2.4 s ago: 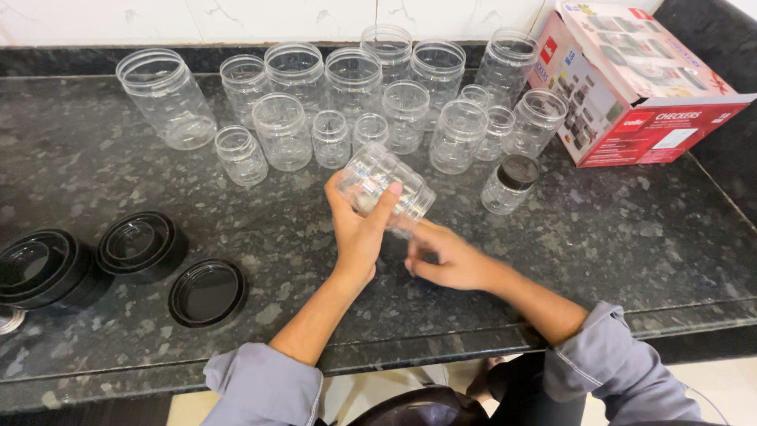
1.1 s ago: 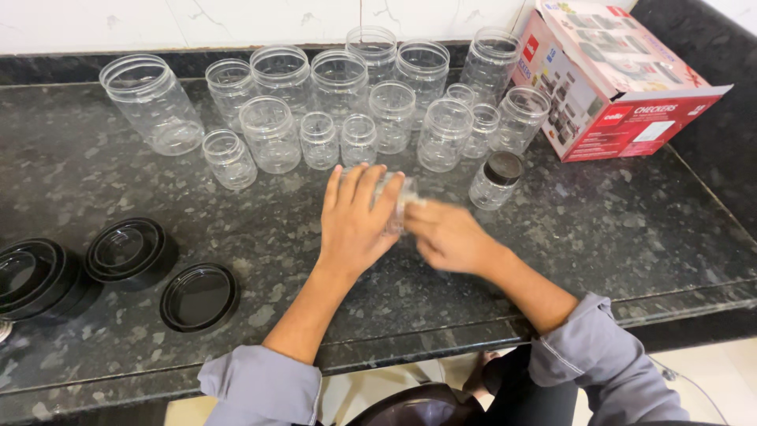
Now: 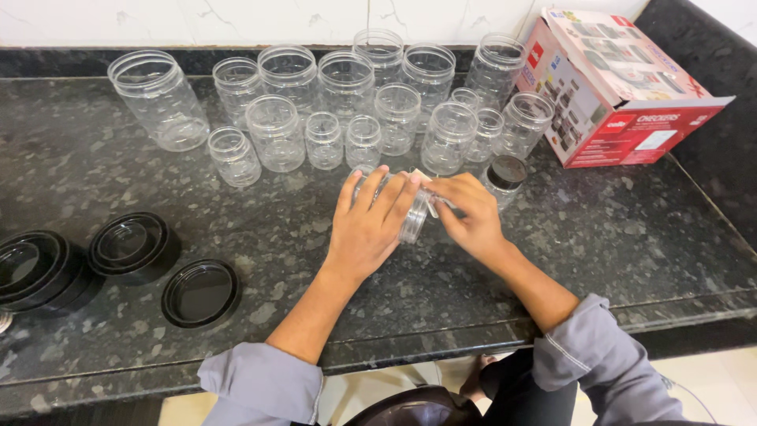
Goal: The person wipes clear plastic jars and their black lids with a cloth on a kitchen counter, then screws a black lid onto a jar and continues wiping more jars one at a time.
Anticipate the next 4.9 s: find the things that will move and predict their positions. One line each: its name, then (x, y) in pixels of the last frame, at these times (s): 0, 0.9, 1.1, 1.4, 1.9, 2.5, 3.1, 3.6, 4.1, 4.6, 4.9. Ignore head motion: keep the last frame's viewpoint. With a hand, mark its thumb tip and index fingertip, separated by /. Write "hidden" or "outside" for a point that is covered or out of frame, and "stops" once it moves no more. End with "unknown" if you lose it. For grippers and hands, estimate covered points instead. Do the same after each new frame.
medium clear plastic jar: (396, 209) (398, 211) (398, 213) (406, 210) (407, 216) (407, 225) (410, 216) (411, 214) (410, 215) (402, 209) (404, 207)
small off-white cloth: (426, 189) (436, 201) (422, 194) (441, 195) (440, 195) (425, 207) (449, 199) (450, 196) (447, 201) (431, 179) (430, 180)
left hand: (401, 218)/(412, 174) (410, 224)/(428, 191) (411, 223)/(431, 194) (411, 226)/(436, 198) (401, 218)/(411, 185) (399, 240)/(415, 184) (406, 215)/(417, 187) (404, 212)/(418, 186) (406, 224)/(418, 183) (401, 201)/(385, 182) (389, 190)/(393, 184)
right hand: (435, 201)/(426, 183) (432, 207)/(433, 197) (431, 217)/(430, 211) (442, 206)/(437, 193) (444, 208)/(440, 199) (435, 223)/(433, 218) (440, 206)/(444, 198) (440, 202)/(443, 194) (437, 209)/(442, 203) (445, 193)/(440, 173) (445, 204)/(426, 191)

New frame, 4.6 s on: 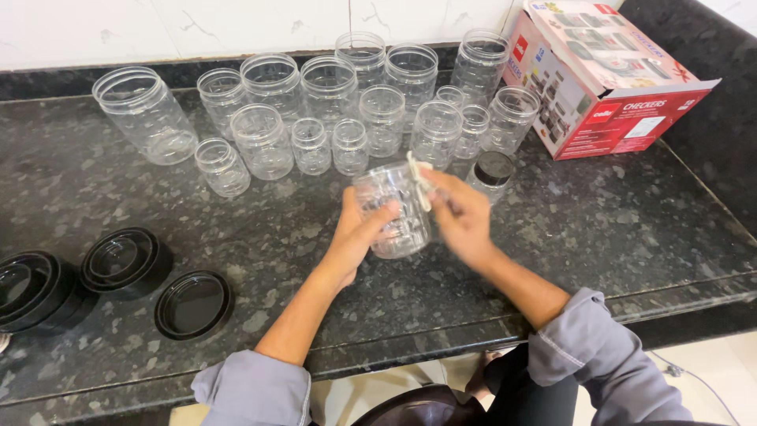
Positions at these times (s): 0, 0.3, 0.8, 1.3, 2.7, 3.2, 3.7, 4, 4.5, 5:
medium clear plastic jar: (393, 212) (395, 209) (386, 200) (377, 201) (411, 231) (405, 207) (383, 198) (381, 200) (383, 203) (366, 190)
small off-white cloth: (420, 181) (417, 182) (415, 196) (403, 215) (423, 197) (429, 183) (411, 186) (418, 195) (412, 189) (392, 222)
left hand: (390, 204)/(375, 186) (378, 194)/(383, 187) (378, 192)/(372, 181) (375, 190)/(372, 176) (390, 253)/(406, 185) (408, 241)/(388, 176) (376, 197)/(364, 174) (374, 196)/(368, 174) (373, 194)/(365, 178) (348, 184)/(340, 185)
right hand: (434, 195)/(428, 174) (434, 205)/(413, 193) (425, 214)/(415, 208) (418, 230)/(404, 224) (438, 211)/(423, 205) (442, 188)/(426, 175) (430, 206)/(413, 186) (429, 211)/(417, 198) (430, 208)/(412, 188) (408, 234)/(388, 226)

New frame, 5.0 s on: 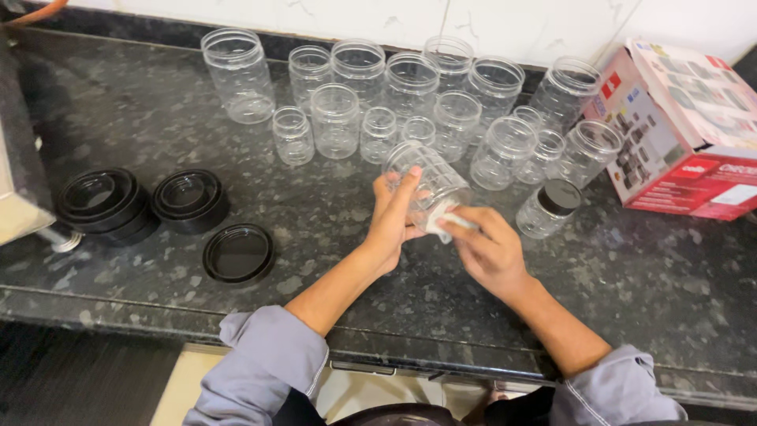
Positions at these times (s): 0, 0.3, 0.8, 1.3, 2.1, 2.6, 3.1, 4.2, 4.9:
medium clear plastic jar: (426, 185) (422, 185) (417, 189) (421, 189) (451, 204) (468, 221) (468, 226) (472, 220) (492, 244)
small off-white cloth: (445, 220) (464, 207) (449, 218) (457, 215) (480, 216) (606, 202) hidden (596, 236) (596, 236)
small clear jar with black lid: (549, 208) (549, 208) (549, 208) (549, 208) (549, 208) (549, 208) (532, 187) (471, 203) (471, 203)
left hand: (412, 173)/(400, 175) (408, 173)/(397, 176) (409, 174)/(393, 172) (410, 181)/(395, 180) (459, 243)/(427, 162) (470, 260)/(446, 184) (468, 265)/(448, 186) (467, 264)/(445, 183) (314, 256)/(294, 247)
right hand: (457, 236)/(441, 223) (465, 229)/(452, 211) (458, 239)/(440, 223) (462, 227)/(451, 213) (489, 218)/(486, 200) (623, 202)/(617, 181) (532, 207)/(550, 168) (475, 239)/(489, 193) (480, 247)/(498, 191)

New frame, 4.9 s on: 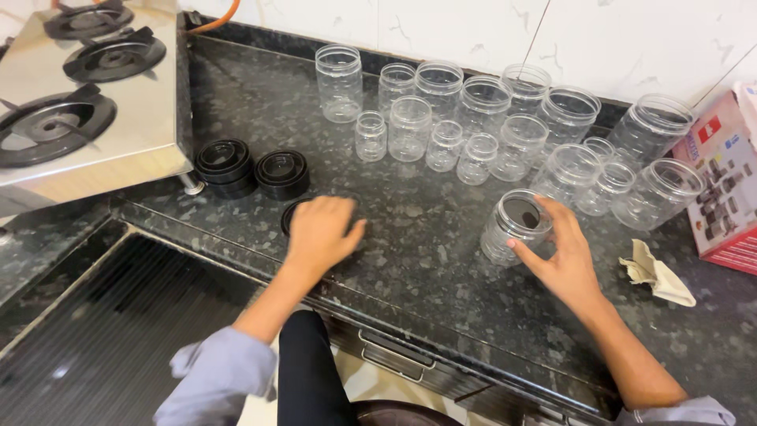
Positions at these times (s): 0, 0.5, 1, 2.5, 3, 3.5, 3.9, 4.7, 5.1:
medium clear plastic jar: (515, 228) (524, 230) (517, 234) (505, 161) stops
small off-white cloth: (654, 273) (654, 273) (654, 273) (503, 214) (457, 221) (470, 219) (471, 223) (479, 222) (492, 234)
medium black lid: (296, 217) (307, 223) (305, 219) (462, 214) (463, 223) (458, 227) (455, 239) (457, 228) (465, 229)
left hand: (363, 223)/(349, 212) (316, 248)/(308, 241) (312, 243)/(305, 234) (446, 176)/(463, 187) (448, 185)/(469, 201) (445, 183)/(470, 203) (458, 202)/(471, 215) (467, 227)/(468, 168) (471, 229)/(470, 172)
right hand: (511, 243)/(537, 194) (514, 246)/(538, 207) (510, 249)/(534, 208) (508, 231)/(503, 206) (468, 231)/(458, 210) (471, 233)/(460, 214) (479, 232)/(470, 209) (483, 231)/(471, 210) (487, 231)/(486, 208)

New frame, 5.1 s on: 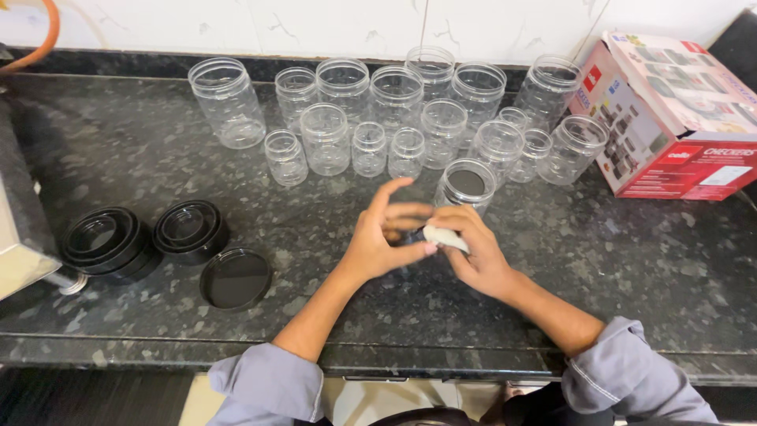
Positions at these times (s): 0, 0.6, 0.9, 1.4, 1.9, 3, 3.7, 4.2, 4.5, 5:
small off-white cloth: (445, 238) (425, 229) (417, 237) (409, 234) (418, 230) (423, 255) (438, 252) (437, 236) (439, 245) (432, 240)
medium black lid: (416, 240) (407, 227) (418, 257) (414, 254) (415, 250) (413, 248) (408, 242) (417, 248) stops
left hand: (427, 247)/(407, 182) (387, 203)/(414, 194) (404, 220)/(427, 224) (399, 220)/(420, 225) (403, 214)/(425, 223) (403, 221)/(419, 222) (429, 250)/(403, 185) (439, 270)/(410, 191) (441, 273)/(412, 192) (446, 272)/(416, 191)
right hand: (442, 242)/(436, 220) (434, 250)/(426, 230) (424, 259)/(412, 246) (428, 255)/(410, 238) (437, 254)/(422, 236) (420, 266)/(411, 256) (440, 248)/(429, 232) (437, 247)/(421, 226) (438, 251)/(420, 226) (444, 259)/(430, 249)

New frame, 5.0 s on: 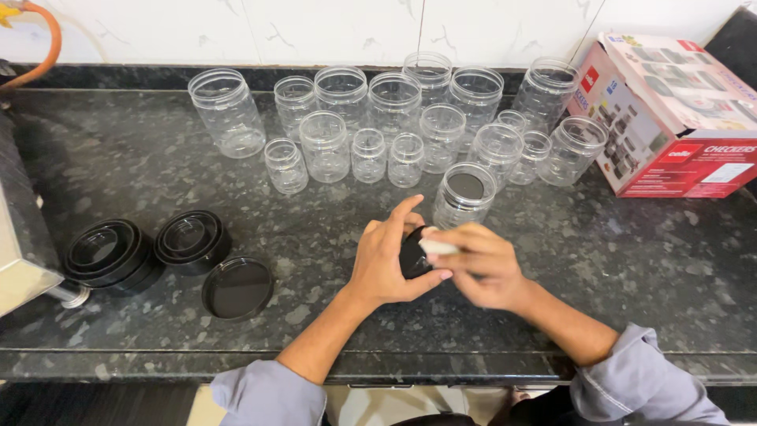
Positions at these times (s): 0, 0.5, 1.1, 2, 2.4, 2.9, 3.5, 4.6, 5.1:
small off-white cloth: (435, 245) (429, 255) (451, 247) (422, 241) (417, 243) (435, 232) (433, 236) (422, 263) (442, 237)
medium black lid: (418, 253) (419, 261) (418, 233) (427, 240) (421, 237) (421, 248) (419, 253) (419, 258) (415, 254)
left hand: (449, 277)/(419, 196) (451, 288)/(428, 202) (442, 265)/(399, 179) (408, 221)/(431, 212) (398, 217)/(425, 213) (416, 237)/(433, 221) (446, 268)/(432, 222) (451, 277)/(428, 216) (451, 281)/(418, 199)
right hand: (447, 263)/(434, 253) (441, 269)/(437, 258) (438, 259)/(456, 249) (437, 257)/(425, 242) (437, 260)/(419, 252) (443, 248)/(435, 239) (444, 252)/(432, 239) (437, 269)/(426, 260) (447, 250)/(432, 228)

